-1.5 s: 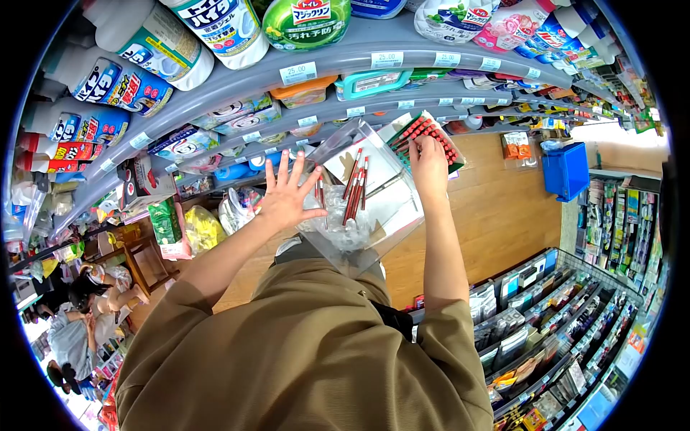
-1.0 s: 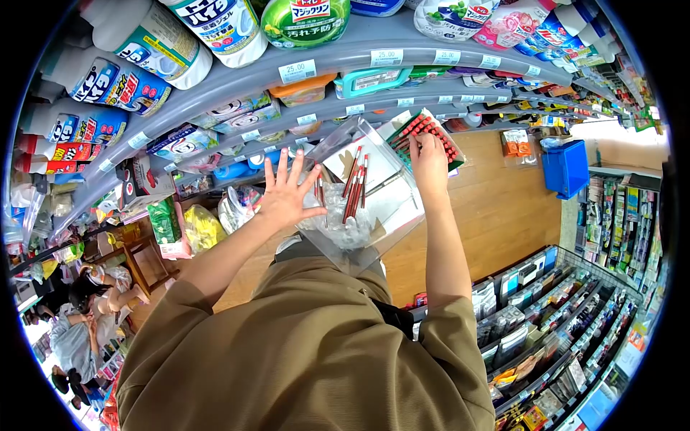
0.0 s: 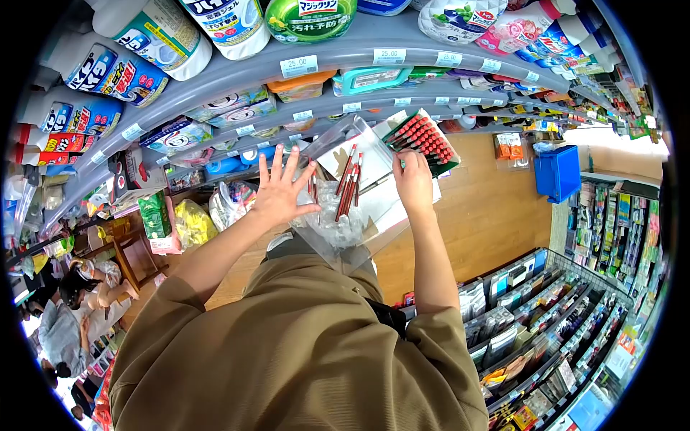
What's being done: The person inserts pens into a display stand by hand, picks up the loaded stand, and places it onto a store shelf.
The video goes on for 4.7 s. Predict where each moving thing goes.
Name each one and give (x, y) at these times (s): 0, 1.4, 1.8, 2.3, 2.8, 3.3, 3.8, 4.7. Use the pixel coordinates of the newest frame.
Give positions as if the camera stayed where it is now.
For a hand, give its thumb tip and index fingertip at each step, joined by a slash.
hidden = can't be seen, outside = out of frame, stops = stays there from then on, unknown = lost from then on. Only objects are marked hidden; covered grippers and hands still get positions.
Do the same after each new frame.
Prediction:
red pen: (358, 180) (358, 180) (358, 180) (357, 178) (387, 169) (413, 149) (411, 147) hidden
right hand: (395, 158)/(402, 157) (389, 152)/(405, 140) (392, 156)/(403, 139) (359, 160)/(362, 153) (402, 162)/(409, 159) (422, 148)/(427, 149) (418, 146)/(423, 146) (392, 153)/(410, 142)

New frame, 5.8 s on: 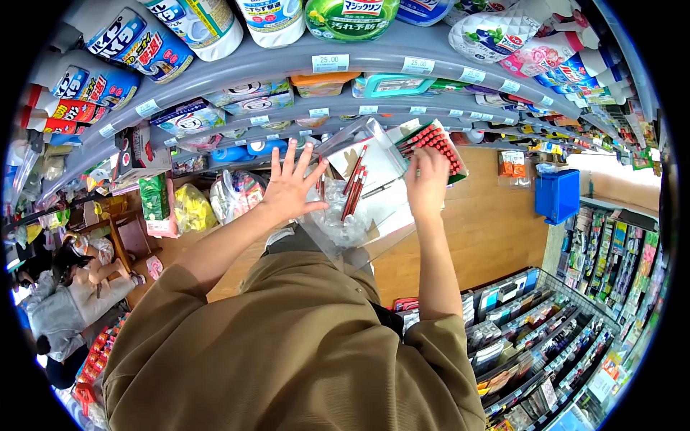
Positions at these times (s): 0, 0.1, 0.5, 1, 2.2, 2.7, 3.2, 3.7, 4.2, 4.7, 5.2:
red pen: (359, 190) (359, 190) (358, 193) (422, 167) (425, 165) (421, 162) (419, 163) (418, 161) hidden hidden hidden
red pen: hidden hidden hidden (357, 192) (357, 192) (357, 192) (357, 192) (357, 192) (354, 193) (373, 183) (445, 162)
right hand: (411, 160)/(416, 151) (384, 167)/(384, 158) (366, 177)/(369, 173) (443, 164)/(449, 163) (425, 167)/(430, 165) (424, 162)/(429, 161) (419, 167)/(425, 162) (420, 169)/(424, 166) (361, 170)/(367, 167) (386, 164)/(392, 161) (441, 161)/(448, 163)

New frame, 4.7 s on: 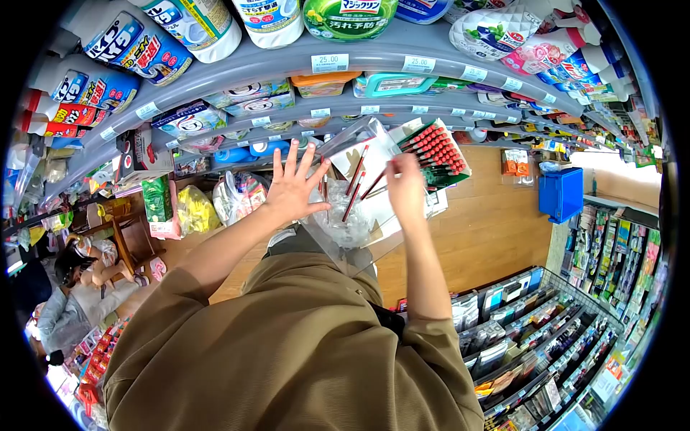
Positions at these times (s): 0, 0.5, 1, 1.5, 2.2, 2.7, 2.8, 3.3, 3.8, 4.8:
red pen: (375, 183) (448, 162) (435, 162) (430, 167) hidden hidden hidden hidden hidden hidden
red pen: (353, 197) (353, 197) (353, 197) (353, 197) (353, 197) (353, 197) (353, 197) (352, 198) (432, 175) (430, 170)
right hand: (389, 164)/(395, 161) (443, 161)/(451, 163) (435, 161)/(440, 162) (430, 167)/(436, 168) (417, 170)/(435, 162) (419, 171)/(431, 165) (422, 171)/(434, 164) (358, 175)/(365, 172) (448, 171)/(456, 168) (431, 170)/(439, 168)

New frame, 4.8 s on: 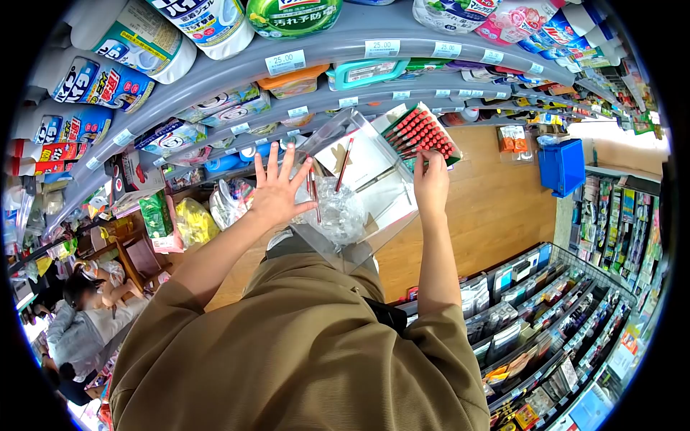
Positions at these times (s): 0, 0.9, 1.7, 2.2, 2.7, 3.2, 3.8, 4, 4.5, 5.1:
red pen: (344, 165) (344, 165) (363, 161) (441, 154) (435, 157) hidden hidden hidden hidden hidden
right hand: (418, 156)/(425, 154) (409, 161)/(420, 148) (371, 148)/(381, 140) (440, 156)/(447, 156) (440, 157)/(446, 156) (424, 159)/(437, 155) (424, 153)/(434, 158) (432, 150)/(438, 159) (431, 155)/(437, 157) (431, 150)/(436, 155)

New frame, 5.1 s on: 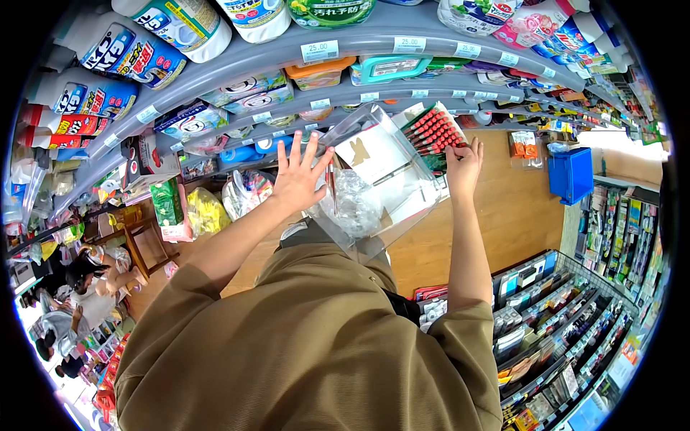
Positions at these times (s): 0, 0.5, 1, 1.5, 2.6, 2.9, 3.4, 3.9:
red pen: (332, 189) (332, 189) (332, 189) (339, 190) (374, 159) (377, 170) (444, 155) (441, 155)
right hand: (447, 147)/(452, 152) (459, 141)/(462, 134) (331, 149)/(337, 145) (331, 147)/(340, 148) (381, 167)/(381, 162) (392, 190)/(396, 186) (468, 163)/(469, 158) (453, 154)/(455, 150)

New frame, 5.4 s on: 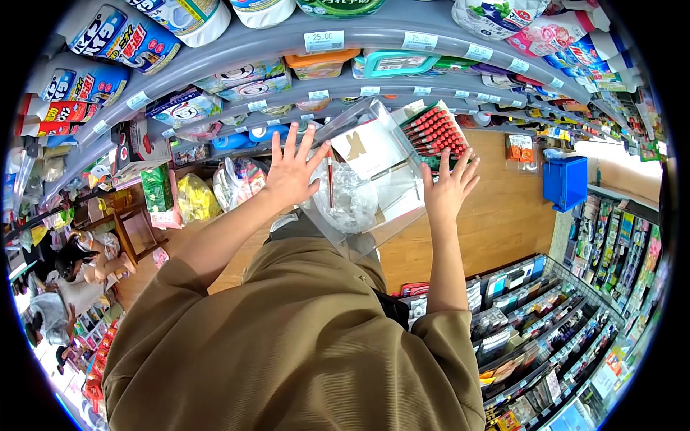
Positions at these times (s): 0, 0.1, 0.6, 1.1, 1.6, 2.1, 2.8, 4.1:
red pen: (331, 181) (331, 181) (331, 181) (331, 181) (331, 181) (339, 150) (447, 155) hidden
right hand: (423, 164)/(447, 150) (426, 163)/(448, 150) (437, 163)/(446, 150) (439, 164)/(446, 150) (346, 165)/(348, 164) (338, 148)/(345, 141) (453, 153)/(461, 151) unknown

